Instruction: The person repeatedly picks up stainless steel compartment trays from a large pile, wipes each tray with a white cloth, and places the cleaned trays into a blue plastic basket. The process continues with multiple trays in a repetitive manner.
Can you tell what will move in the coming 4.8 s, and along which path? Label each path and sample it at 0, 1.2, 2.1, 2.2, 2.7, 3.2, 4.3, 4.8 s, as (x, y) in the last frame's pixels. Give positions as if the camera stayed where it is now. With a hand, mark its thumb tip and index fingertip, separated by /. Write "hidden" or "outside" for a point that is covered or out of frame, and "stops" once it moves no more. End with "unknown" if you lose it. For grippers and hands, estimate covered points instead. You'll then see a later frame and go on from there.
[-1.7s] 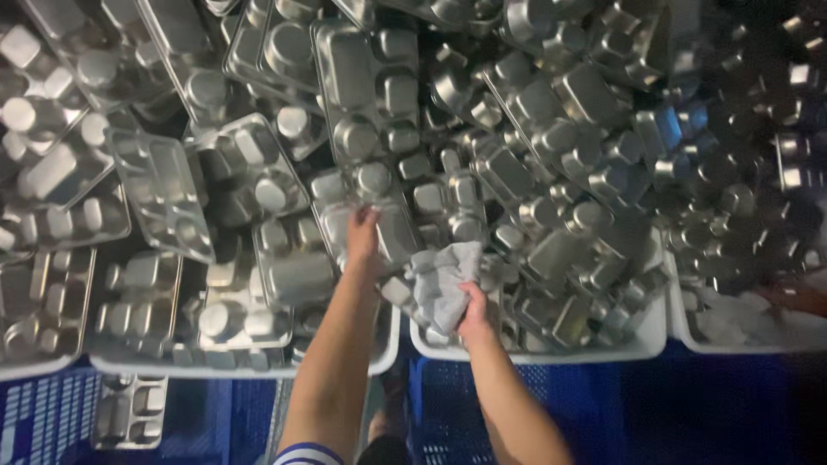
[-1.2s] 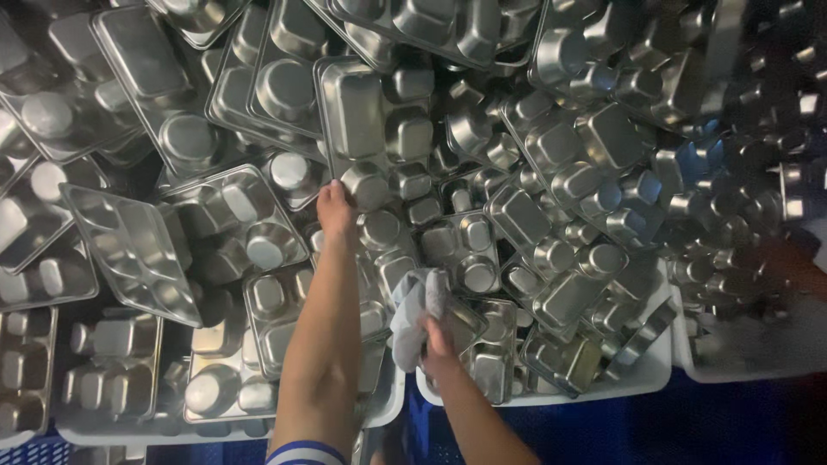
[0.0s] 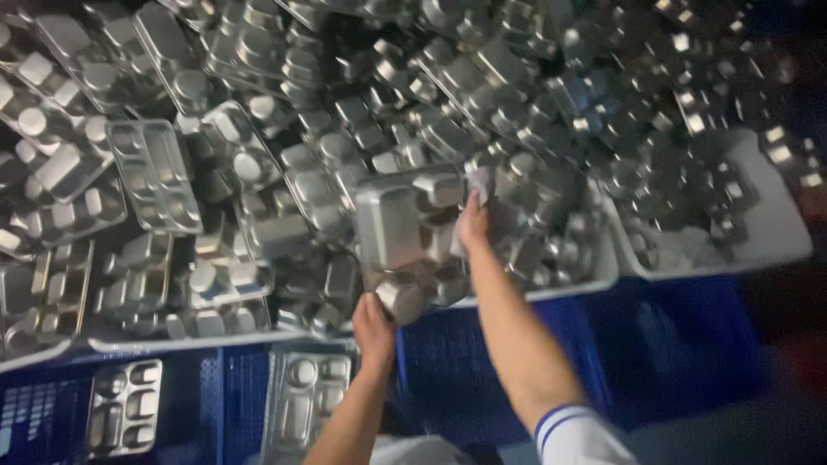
white cloth: (478, 194) (527, 337) (549, 352) (549, 350) (535, 351) (675, 268) (509, 340) (626, 304)
steel compartment tray: (413, 243) (452, 279) (489, 268) (490, 268) (543, 285) (551, 318) (460, 239) (448, 302)
left hand: (371, 295)/(385, 311) (402, 344)/(423, 350) (422, 337)/(443, 344) (420, 337)/(444, 339) (476, 350)/(479, 367) (481, 367)/(486, 384) (437, 342)/(403, 313) (351, 371)/(372, 320)
right hand: (475, 188)/(470, 204) (525, 329)/(542, 294) (551, 336)/(558, 301) (558, 341)/(557, 308) (531, 361)/(518, 330) (677, 237)/(712, 183) (524, 336)/(521, 317) (667, 287)/(677, 275)

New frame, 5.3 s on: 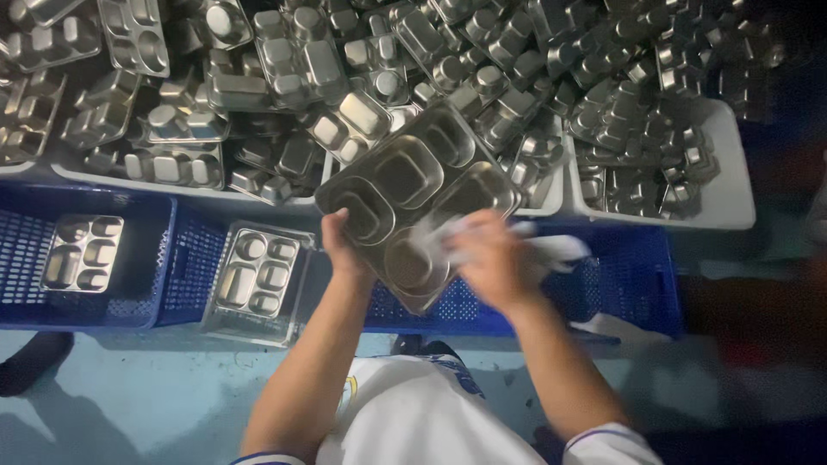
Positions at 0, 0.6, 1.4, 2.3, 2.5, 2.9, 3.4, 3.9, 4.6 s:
white cloth: (504, 245) (543, 217) (391, 253) (414, 302) (375, 344) (332, 361) (357, 348) (378, 268) (401, 200)
steel compartment tray: (416, 204) (415, 214) (349, 215) (303, 282) (294, 278) (266, 302) (262, 258) stops
left hand: (341, 212)/(359, 190) (315, 233)/(341, 211) (298, 247)/(307, 214) (248, 245)/(221, 220) (265, 320)/(243, 316) (249, 334)/(255, 333) (278, 331)/(258, 321) (365, 279)/(365, 261) (402, 203)/(401, 204)
right hand: (470, 263)/(465, 250) (551, 190)/(563, 174) (389, 256)/(397, 235) (391, 273)/(389, 260) (356, 307)/(365, 303) (313, 324)/(323, 325) (332, 323)/(353, 305) (383, 256)/(376, 233) (407, 229)/(425, 197)

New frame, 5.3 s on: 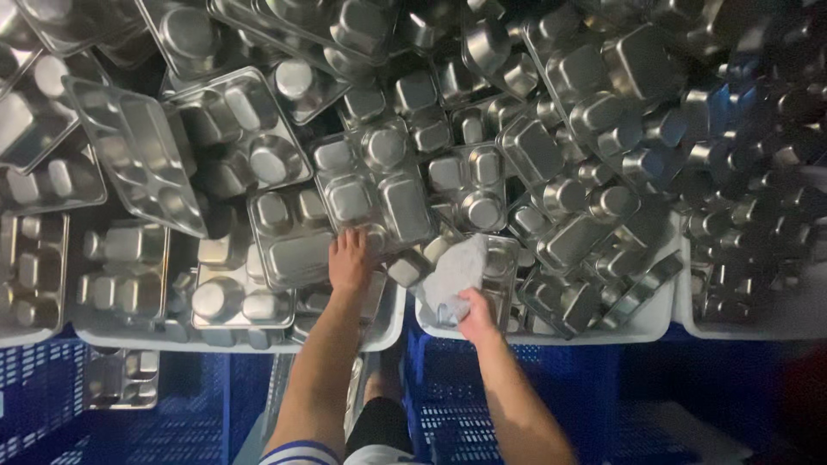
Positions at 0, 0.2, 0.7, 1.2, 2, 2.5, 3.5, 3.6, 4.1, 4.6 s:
white cloth: (454, 275) (459, 276) (532, 297) (643, 344) outside outside (619, 403) (663, 403) outside outside
steel compartment tray: (373, 190) (370, 187) (489, 274) outside outside outside outside outside outside outside
left hand: (368, 252)/(362, 222) (371, 261)/(368, 236) (453, 350)/(457, 308) (564, 406)/(548, 381) outside outside outside outside outside outside
right hand: (459, 285)/(451, 282) (467, 290)/(460, 284) (547, 279)/(541, 268) (657, 354)/(641, 340) outside outside (691, 399)/(660, 360) (712, 404)/(706, 372) outside outside

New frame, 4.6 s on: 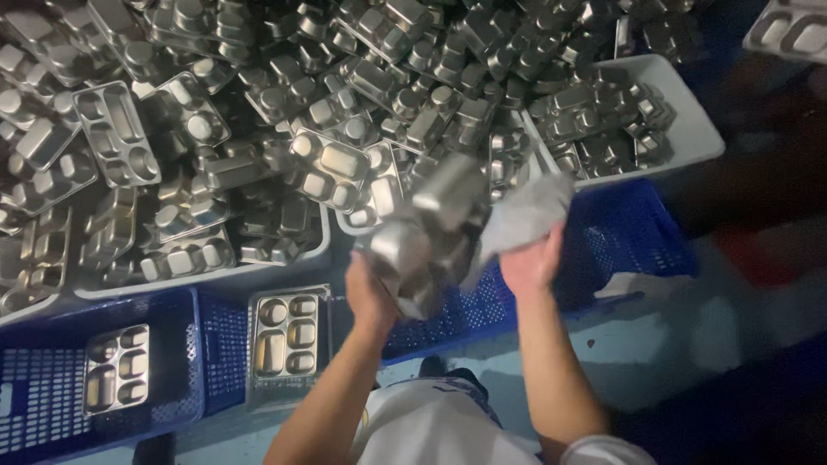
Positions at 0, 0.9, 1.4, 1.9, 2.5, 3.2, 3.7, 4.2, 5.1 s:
white cloth: (523, 217) (396, 316) (525, 253) (511, 267) (433, 236) (456, 248) (484, 211) (490, 227) (426, 326)
steel compartment tray: (424, 236) (394, 176) (434, 243) (414, 248) (413, 216) (439, 260) (432, 241) (450, 232) (416, 250)
left hand: (355, 253)/(385, 256) (294, 233)/(324, 204) (333, 214)/(364, 203) (316, 255)/(364, 223) (394, 271)/(387, 233) (398, 282)/(392, 233) (381, 288)/(388, 227) (418, 290)/(415, 233) (383, 286)/(382, 249)
right hand: (561, 224)/(530, 200) (498, 229)/(464, 222) (522, 242)/(504, 233) (494, 263)/(499, 256) (409, 307)/(395, 273) (442, 238)/(449, 228) (472, 244)/(489, 221) (467, 254)/(499, 220) (430, 288)/(417, 285)

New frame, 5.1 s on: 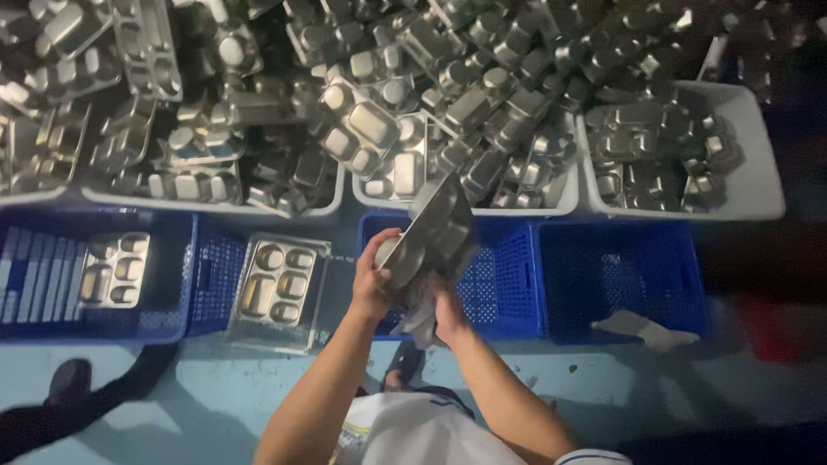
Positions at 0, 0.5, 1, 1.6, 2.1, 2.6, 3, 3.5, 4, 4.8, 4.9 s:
white cloth: (420, 314) (463, 313) (354, 362) (356, 338) (376, 267) (409, 260) (402, 286) (383, 227) (383, 221) (412, 195) (423, 194)
steel compartment tray: (429, 243) (370, 281) (313, 302) (281, 274) stops
steel compartment tray: (265, 98) (265, 98) (265, 98) (265, 98) (265, 98) (265, 98) (265, 98) (265, 98) (289, 146) (338, 133) (346, 131)
left hand: (383, 272)/(394, 229) (270, 264)/(317, 243) (280, 345)/(290, 338) (284, 332)/(282, 329) (357, 267)/(366, 246) (393, 257)/(404, 251) (376, 258)/(373, 255) (388, 240)/(403, 218) (330, 198)/(331, 195) (360, 226)/(368, 214) (360, 226)/(367, 212)
right hand: (435, 278)/(423, 270) (449, 309)/(460, 270) (356, 335)/(370, 325) (352, 331)/(365, 310) (389, 264)/(399, 239) (430, 273)/(432, 245) (417, 276)/(427, 267) (413, 224)/(398, 226) (401, 227)/(391, 223) (410, 203)/(406, 199) (421, 197)/(418, 195)

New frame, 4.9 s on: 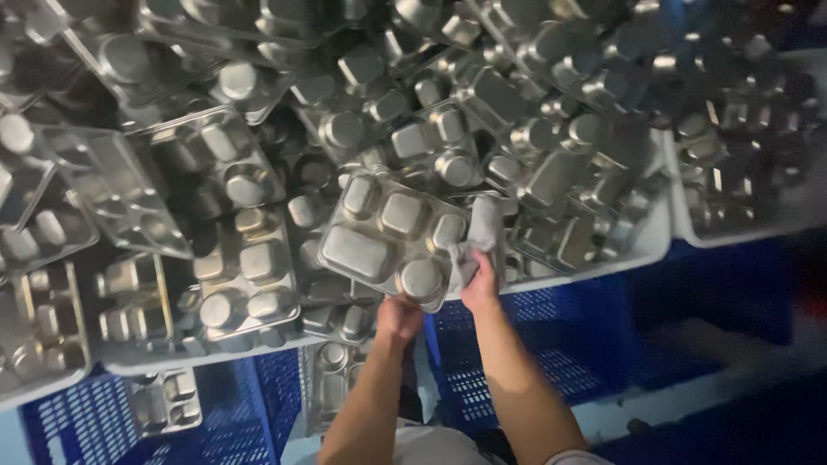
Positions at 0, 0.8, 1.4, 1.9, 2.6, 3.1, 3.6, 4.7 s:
white cloth: (477, 243) (537, 282) (606, 303) (618, 317) (616, 372) (718, 344) (670, 330) (598, 348)
steel compartment tray: (394, 239) (585, 238) (654, 289) (687, 354) (773, 424) outside outside outside
left hand: (410, 301)/(410, 274) (456, 242)/(460, 230) (472, 291)/(495, 270) (510, 348)/(535, 329) (565, 365)/(497, 302) (526, 371)/(554, 316) (557, 396)/(569, 338) (515, 396)/(537, 322)
right hand: (478, 249)/(469, 241) (566, 260)/(547, 240) (632, 280)/(609, 258) (647, 287)/(633, 274) (633, 355)/(635, 334) (631, 342)/(620, 333) (636, 312)/(697, 293) (609, 352)/(635, 322)

